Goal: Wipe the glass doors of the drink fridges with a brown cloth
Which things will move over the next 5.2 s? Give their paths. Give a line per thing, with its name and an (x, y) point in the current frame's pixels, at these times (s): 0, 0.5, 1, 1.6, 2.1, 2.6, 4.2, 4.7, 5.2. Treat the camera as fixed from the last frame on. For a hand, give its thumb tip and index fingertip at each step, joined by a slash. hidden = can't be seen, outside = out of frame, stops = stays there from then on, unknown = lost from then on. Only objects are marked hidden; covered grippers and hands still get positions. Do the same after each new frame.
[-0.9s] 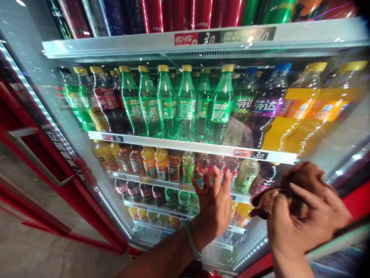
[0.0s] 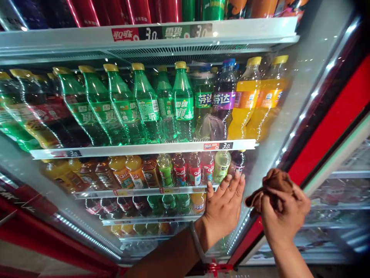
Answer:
brown cloth: (274, 188) (318, 177) (309, 161) (312, 149) (288, 182) (288, 182) (232, 186) hidden hidden
left hand: (234, 197)/(241, 179) (257, 201)/(269, 183) (285, 197)/(296, 173) (276, 196)/(287, 171) (266, 206)/(276, 184) (258, 208)/(267, 185) (205, 203)/(208, 186) (178, 203)/(180, 186) (166, 208)/(169, 190)
right hand: (262, 193)/(266, 192) (293, 181)/(308, 175) (291, 174)/(293, 171) (290, 164)/(301, 158) (268, 192)/(285, 187) (263, 191)/(278, 186) (218, 195)/(225, 191) unknown

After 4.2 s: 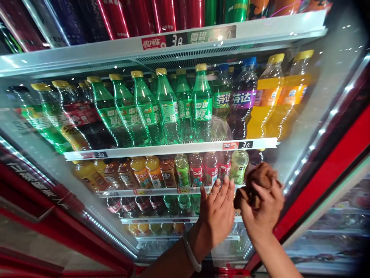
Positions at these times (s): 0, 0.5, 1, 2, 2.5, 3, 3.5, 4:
brown cloth: (257, 184) hidden hidden (209, 189) (187, 190) (171, 188) (155, 189) (137, 195)
left hand: (228, 201)/(231, 184) (200, 200)/(202, 184) (190, 205)/(191, 188) (183, 208)/(182, 190) (171, 208)/(171, 190) (156, 209)/(157, 191) (138, 207)/(135, 189) (132, 209)/(129, 191)

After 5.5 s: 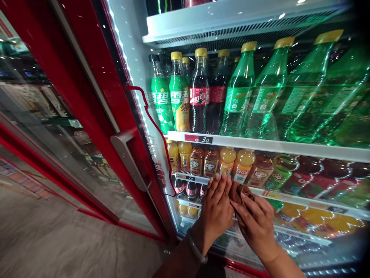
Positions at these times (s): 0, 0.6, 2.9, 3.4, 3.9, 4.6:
brown cloth: (240, 195) (234, 194) (170, 187) (194, 181) (224, 175) (241, 180)
left hand: (228, 200)/(230, 180) (209, 198)/(208, 179) (160, 192)/(155, 179) (170, 192)/(166, 177) (187, 188)/(185, 174) (217, 184)/(223, 171)
right hand: (242, 208)/(237, 203) (235, 205)/(230, 200) (173, 194)/(167, 194) (195, 194)/(189, 189) (227, 191)/(220, 185) (242, 196)/(233, 190)

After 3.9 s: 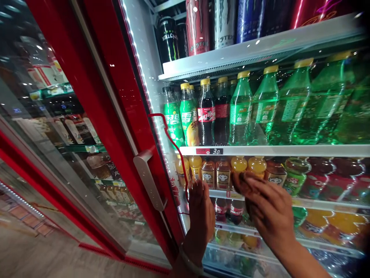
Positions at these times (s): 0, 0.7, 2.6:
brown cloth: (243, 183) (261, 186) (334, 188)
left hand: (206, 202)/(204, 187) (236, 194)/(240, 180) (302, 194)/(317, 172)
right hand: (249, 199)/(242, 193) (266, 201)/(256, 196) (354, 210)/(345, 204)

